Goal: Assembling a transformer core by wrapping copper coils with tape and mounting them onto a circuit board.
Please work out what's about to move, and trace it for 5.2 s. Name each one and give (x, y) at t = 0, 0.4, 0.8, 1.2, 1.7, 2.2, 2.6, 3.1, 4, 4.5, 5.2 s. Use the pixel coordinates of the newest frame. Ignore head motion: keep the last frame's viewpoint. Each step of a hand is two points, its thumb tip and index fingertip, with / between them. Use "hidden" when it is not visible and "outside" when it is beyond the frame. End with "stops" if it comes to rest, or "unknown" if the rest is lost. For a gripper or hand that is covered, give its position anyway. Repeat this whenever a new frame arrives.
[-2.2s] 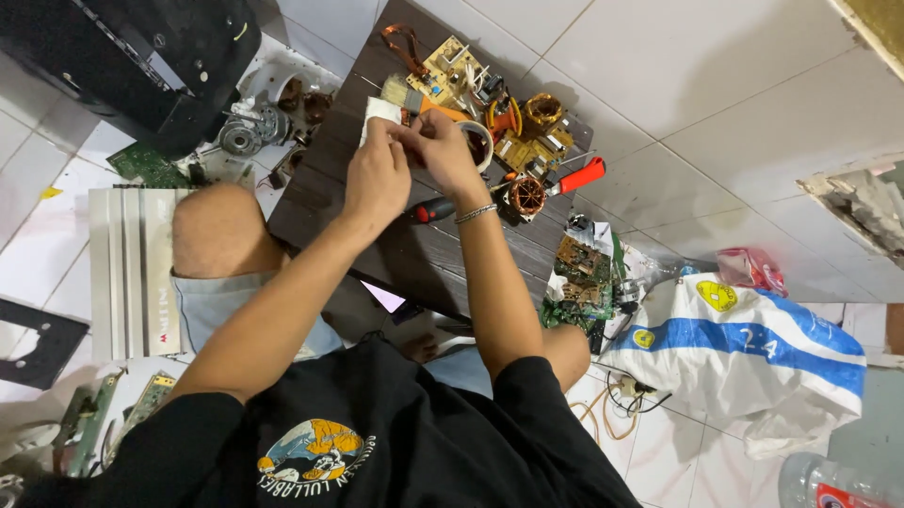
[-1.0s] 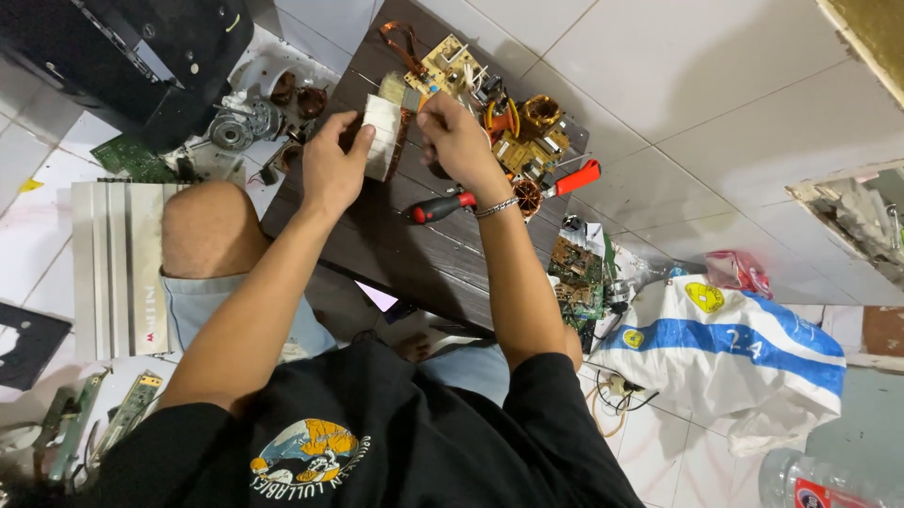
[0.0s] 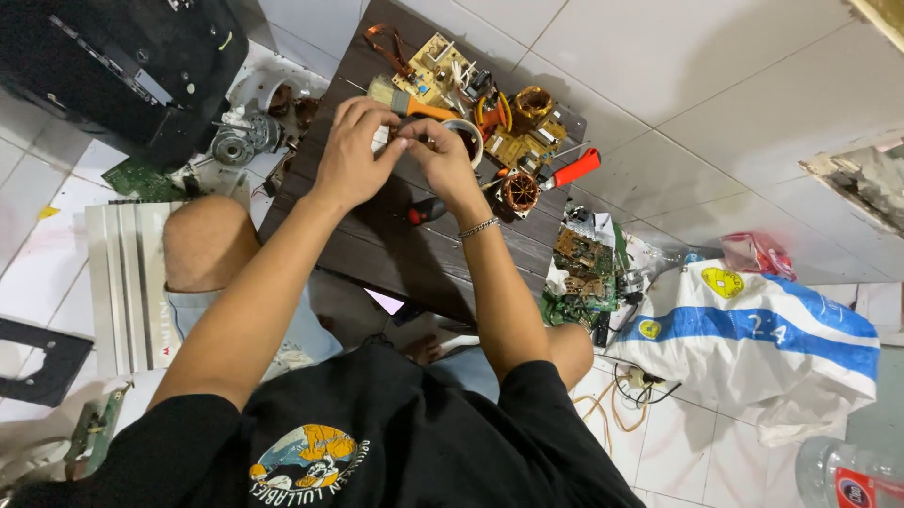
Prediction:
left hand: (401, 143)/(394, 124) (379, 142)/(391, 126) (384, 145)/(390, 128) (378, 143)/(389, 127) (380, 144)/(390, 127) (378, 145)/(389, 129) (391, 136)/(392, 128) (367, 125)/(361, 108) (346, 125)/(354, 127) (356, 144)/(362, 141) (342, 137)/(358, 137)
right hand: (407, 144)/(403, 139) (408, 146)/(400, 140) (411, 143)/(406, 141) (409, 146)/(403, 143) (403, 155)/(396, 151) (408, 145)/(403, 142) (410, 143)/(404, 137) (403, 147)/(398, 144) (396, 145)/(391, 144) (396, 149)/(393, 153) (395, 153)/(390, 153)

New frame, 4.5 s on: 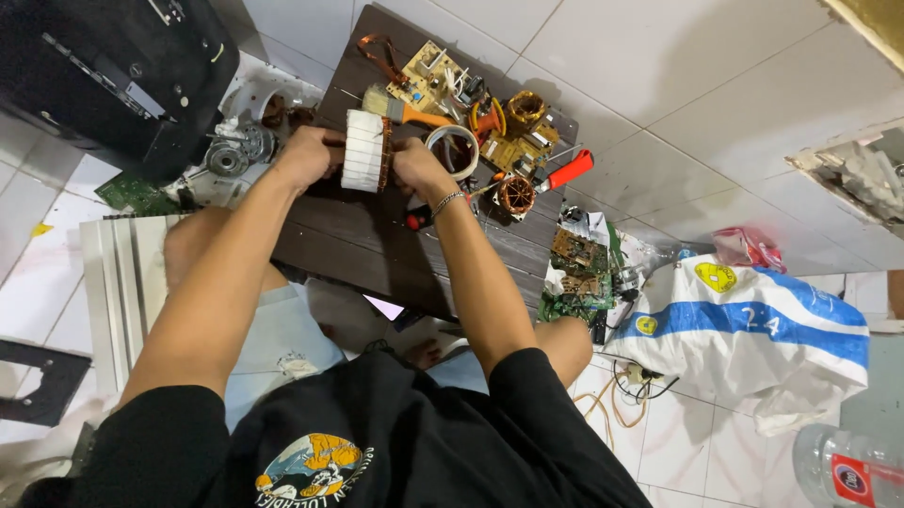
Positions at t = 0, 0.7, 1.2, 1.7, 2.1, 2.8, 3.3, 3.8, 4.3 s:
yellow-handled pliers: (484, 111) (484, 111) (484, 111) (484, 111) (490, 110) (497, 95) (431, 180) (407, 202) (408, 193)
left hand: (348, 151)/(354, 148) (334, 144)/(350, 144) (337, 150)/(349, 147) (323, 137)/(323, 139) (333, 127)/(330, 129) (324, 133)/(313, 118) (323, 130)/(312, 121) stops
right hand: (388, 155)/(385, 158) (387, 159)/(383, 159) (502, 141)/(501, 134) (535, 139)/(536, 132) (505, 120)/(513, 129) (508, 100)/(502, 120) (448, 187)/(440, 198) (416, 183)/(406, 202) (421, 170)/(420, 192)

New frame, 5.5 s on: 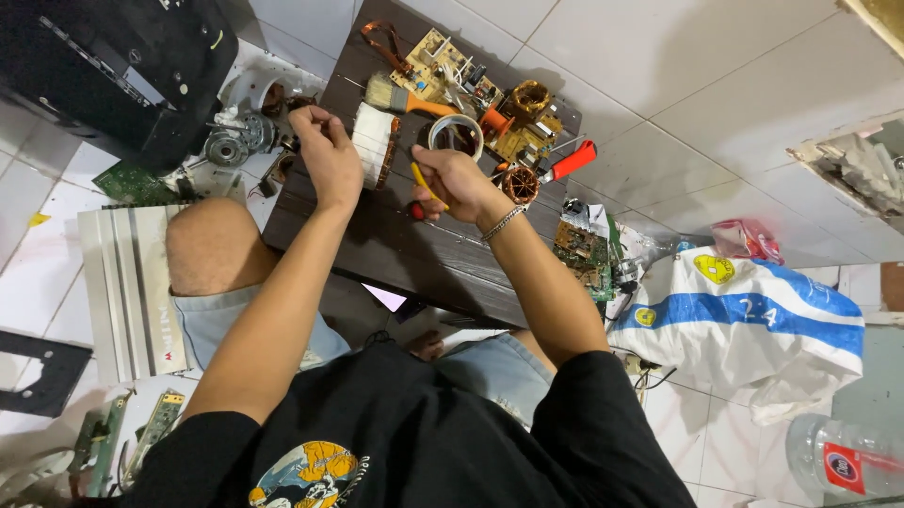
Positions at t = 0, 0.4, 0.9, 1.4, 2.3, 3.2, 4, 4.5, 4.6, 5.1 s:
yellow-handled pliers: (421, 172) (472, 121) (503, 145) stops
looped bundle of copper wire: (384, 47) (384, 47) (384, 47) (384, 47) (384, 47) outside (449, 131) (396, 126) (404, 139) (356, 118)
left hand: (329, 117)/(323, 115) (335, 124)/(324, 112) (349, 120)/(340, 103) (377, 122)/(372, 114) (274, 106)/(263, 94) (309, 143)/(305, 124) (440, 92)/(440, 125) (381, 45)/(389, 103) (345, 57)/(432, 105) (362, 93)/(375, 87)
right hand: (417, 144)/(431, 173) (479, 132)/(491, 137) (398, 145)/(401, 131) (402, 160)/(396, 132) (446, 131)/(442, 116) outside (515, 131)/(496, 160) (523, 149)/(505, 175) (519, 145)/(500, 135) (557, 183)/(536, 209)

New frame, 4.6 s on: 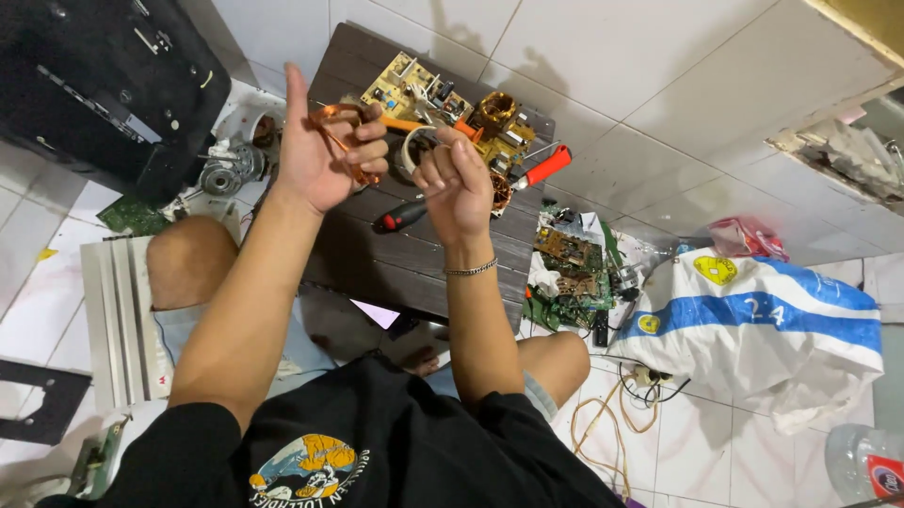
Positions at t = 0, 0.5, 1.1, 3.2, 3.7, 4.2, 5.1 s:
looped bundle of copper wire: (346, 141) (302, 126) (235, 65) hidden hidden hidden (310, 31)
left hand: (283, 69)/(372, 108) (309, 104)/(321, 98) (278, 69)/(227, 42) unknown
right hand: (461, 141)/(441, 133) (496, 173)/(475, 198) (502, 164)/(487, 199) (684, 282)/(676, 286) (728, 250)/(714, 243) (673, 207)/(686, 197) (370, 94)/(357, 85)

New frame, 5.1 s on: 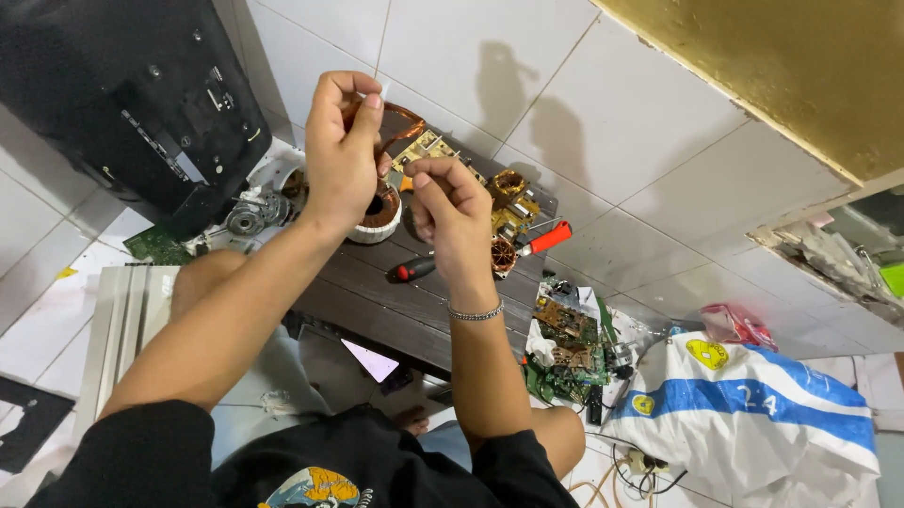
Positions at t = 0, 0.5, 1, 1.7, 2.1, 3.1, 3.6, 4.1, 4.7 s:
looped bundle of copper wire: (390, 130) (399, 141) (388, 136) (397, 141) (395, 146) (336, 150) (341, 168) (384, 234) (334, 160)
left hand: (376, 101)/(375, 90) (385, 117)/(387, 105) (368, 110)/(369, 101) (373, 116)/(377, 108) (372, 116)/(373, 108) (368, 126)/(370, 113) (344, 171)/(346, 165) (381, 233)/(398, 225) (326, 165)/(339, 152)
right hand: (423, 178)/(412, 169) (437, 157)/(432, 170) (426, 169)/(409, 167) (408, 169)/(412, 159) (394, 180)/(402, 175) (505, 193)/(503, 208) (613, 273)/(624, 276) (724, 266)/(740, 286) (840, 346)/(844, 347)

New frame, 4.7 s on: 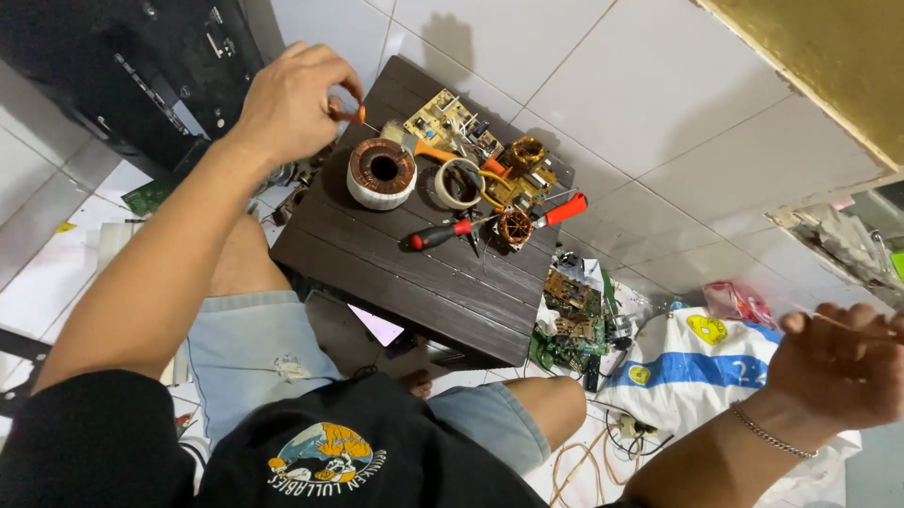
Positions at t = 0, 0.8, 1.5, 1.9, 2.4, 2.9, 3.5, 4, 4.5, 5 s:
looped bundle of copper wire: (346, 113) (318, 141) (454, 201) (466, 168) (374, 153) (392, 158) (385, 157) (397, 222) (404, 186) (425, 260)
left hand: (337, 118)/(351, 103) (327, 158)/(347, 141) (429, 212)/(474, 128) (430, 191)/(453, 191) (400, 128)/(376, 122) (398, 129)/(385, 120) (405, 145)/(402, 132) (401, 208)/(404, 197) (430, 190)/(434, 186) (402, 187)/(434, 226)
right hand: (871, 332)/(877, 333) (900, 318)/(884, 335) (454, 214)/(450, 215) (482, 199)/(475, 193) (431, 247)/(424, 246) (469, 223)/(455, 230) (563, 216)/(548, 228) (698, 243)/(686, 251) (590, 185)/(597, 174) (457, 238)/(448, 253)

